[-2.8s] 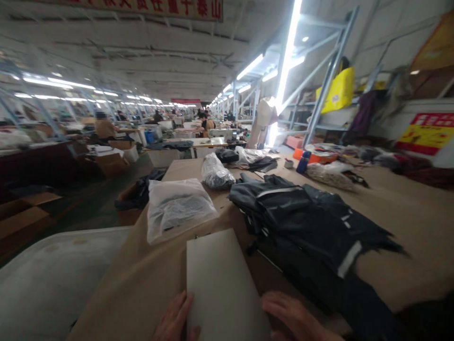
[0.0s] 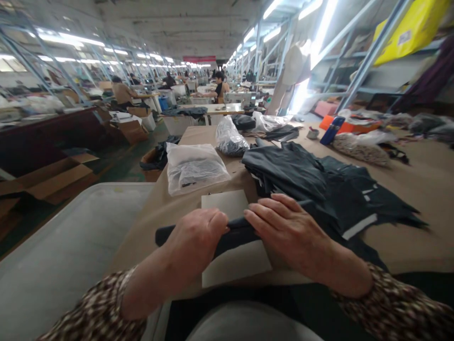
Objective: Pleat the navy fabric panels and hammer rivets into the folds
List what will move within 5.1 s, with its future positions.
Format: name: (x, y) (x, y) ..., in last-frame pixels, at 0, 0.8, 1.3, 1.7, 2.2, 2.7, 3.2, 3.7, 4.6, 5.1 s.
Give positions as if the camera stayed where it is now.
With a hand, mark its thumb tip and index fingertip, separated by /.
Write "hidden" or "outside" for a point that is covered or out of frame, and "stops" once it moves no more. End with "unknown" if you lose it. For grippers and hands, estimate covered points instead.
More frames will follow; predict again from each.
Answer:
navy fabric panel with zipper: (234, 239) (231, 253) (229, 245) (229, 245) (229, 245) (229, 245) (229, 245) (229, 245) hidden hidden
navy fabric panel with zipper: (287, 170) (287, 170) (282, 168) (286, 170) (282, 193) (283, 200) (260, 215) (225, 257) (238, 249) (233, 244)
left hand: (223, 225)/(219, 233) (228, 242)/(233, 230) (226, 237)/(232, 225) (226, 235)/(231, 223) (225, 231)/(230, 220) (224, 231)/(230, 220) (230, 236)/(242, 218) (212, 218)/(208, 223) (225, 230)/(236, 225) (223, 227)/(232, 221)
right hand: (265, 231)/(247, 221) (247, 203)/(245, 201) (299, 162)/(300, 158) (308, 157)/(307, 159) (307, 171)/(301, 173) (289, 178)/(288, 174) (286, 212)/(288, 220) (250, 216)/(253, 222) (252, 215)/(252, 215) (305, 173)/(305, 170)

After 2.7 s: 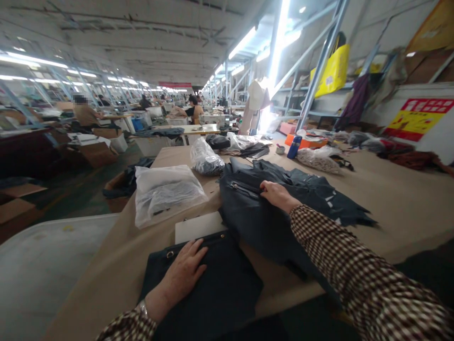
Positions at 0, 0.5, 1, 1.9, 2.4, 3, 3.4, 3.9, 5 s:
navy fabric panel with zipper: (259, 218) (223, 250) (201, 299) (216, 285) (210, 280) stops
navy fabric panel with zipper: hidden hidden (260, 191) (260, 191) (259, 191) (262, 191) (257, 221) (257, 219) (239, 304)
left hand: (202, 263)/(207, 249) (196, 279)/(207, 255) (186, 251)/(182, 258) (202, 262)/(214, 253) (200, 259)/(210, 249) (200, 259)/(211, 249) (203, 259)/(211, 249) (203, 259)/(211, 249) (222, 270)/(222, 267)
right hand: (262, 194)/(260, 191) (252, 239)/(256, 247) (228, 240)/(232, 247) (230, 239)/(229, 239) (275, 188)/(275, 185) (279, 195)/(276, 196) (277, 201)/(275, 201) (272, 200)/(268, 195) (225, 236)/(217, 232)

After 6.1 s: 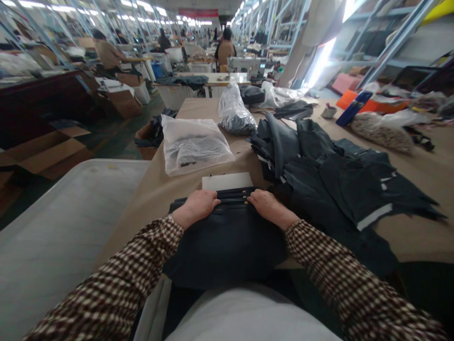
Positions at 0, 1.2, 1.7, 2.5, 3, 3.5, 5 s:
navy fabric panel with zipper: (227, 242) (238, 224) (238, 224) (238, 224) (238, 224) hidden hidden
navy fabric panel with zipper: (344, 188) (346, 188) outside hidden (218, 242) (215, 228) (212, 203)
left hand: (221, 200)/(214, 202) (230, 211)/(234, 204) (267, 219)/(278, 213) (229, 264)/(223, 268) (213, 202)/(210, 205) (215, 200)/(210, 201) (261, 210)/(263, 213)
right hand: (250, 200)/(251, 203) (382, 222)/(367, 208) (450, 154)/(429, 141) (296, 293)/(278, 263) (246, 200)/(250, 206) (249, 198)/(251, 203) (436, 156)/(405, 153)

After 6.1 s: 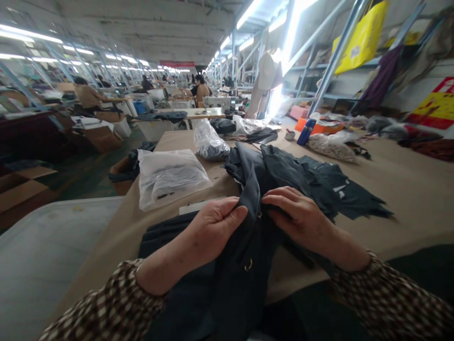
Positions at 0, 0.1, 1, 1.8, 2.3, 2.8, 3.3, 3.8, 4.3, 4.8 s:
navy fabric panel with zipper: hidden hidden (170, 308) (192, 284) (210, 261) stops
navy fabric panel with zipper: hidden hidden hidden hidden (287, 196) (286, 203) (286, 205) (287, 198) (288, 185) (293, 186)
left hand: (253, 209)/(254, 223) (253, 210)/(257, 220) (167, 279)/(166, 290) (186, 240)/(182, 243) (209, 263)/(220, 251) (207, 256)/(219, 245) (208, 256)/(218, 245) (208, 256)/(218, 244) (207, 258)/(218, 245) (245, 208)/(248, 207)
right hand: (271, 211)/(258, 201) (274, 210)/(261, 198) (237, 265)/(231, 255) (227, 228)/(232, 231) (259, 207)/(256, 201) (295, 192)/(294, 193) (293, 190)/(287, 191) (287, 179)/(284, 179) (297, 171)/(294, 175) (306, 160)/(298, 150)

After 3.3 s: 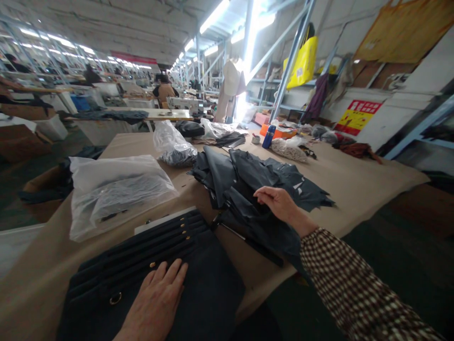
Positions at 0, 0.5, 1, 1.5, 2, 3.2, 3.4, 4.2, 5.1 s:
navy fabric panel with zipper: (255, 210) (256, 202) (256, 189) (258, 193) (203, 244) hidden hidden (160, 336) outside
left hand: (173, 285)/(187, 266) (174, 284)/(187, 265) (172, 288)/(187, 267) (210, 225)/(214, 221) (197, 225)/(195, 231) (130, 294)/(131, 290) outside (158, 269)/(151, 274) (173, 300)/(183, 276)
right hand: (260, 195)/(255, 195) (255, 182)/(252, 182) (263, 174)/(261, 178) (269, 165)/(261, 156) (220, 209)/(209, 205) (213, 259)/(213, 251) (224, 340)/(232, 337) (198, 246)/(204, 248) (146, 269)/(150, 271)

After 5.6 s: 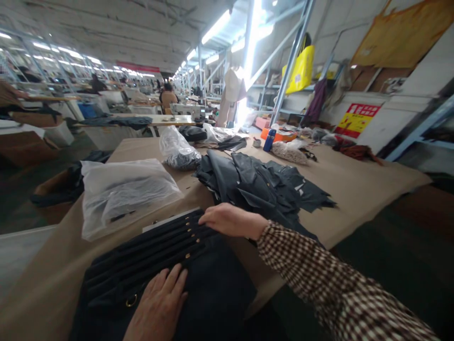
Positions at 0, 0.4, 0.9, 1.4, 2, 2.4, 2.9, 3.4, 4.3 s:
navy fabric panel with zipper: (252, 185) (258, 189) (263, 170) (203, 251) (175, 318) (182, 308) stops
navy fabric panel with zipper: hidden hidden hidden hidden hidden hidden (282, 230) (259, 223) (253, 237)
left hand: (179, 291)/(188, 273) (178, 280)/(185, 264) (180, 267)/(184, 255) (171, 236)/(177, 217) (148, 274)/(139, 285) (154, 266)/(145, 273) (182, 275)/(191, 262) stops
right hand: (209, 223)/(204, 224) (263, 174)/(262, 175) (272, 147)/(270, 145) (226, 208)/(227, 210) (202, 248)/(207, 251) (199, 238)/(203, 240) (231, 223)/(226, 223) (273, 223)/(266, 221) (267, 226)/(267, 228)

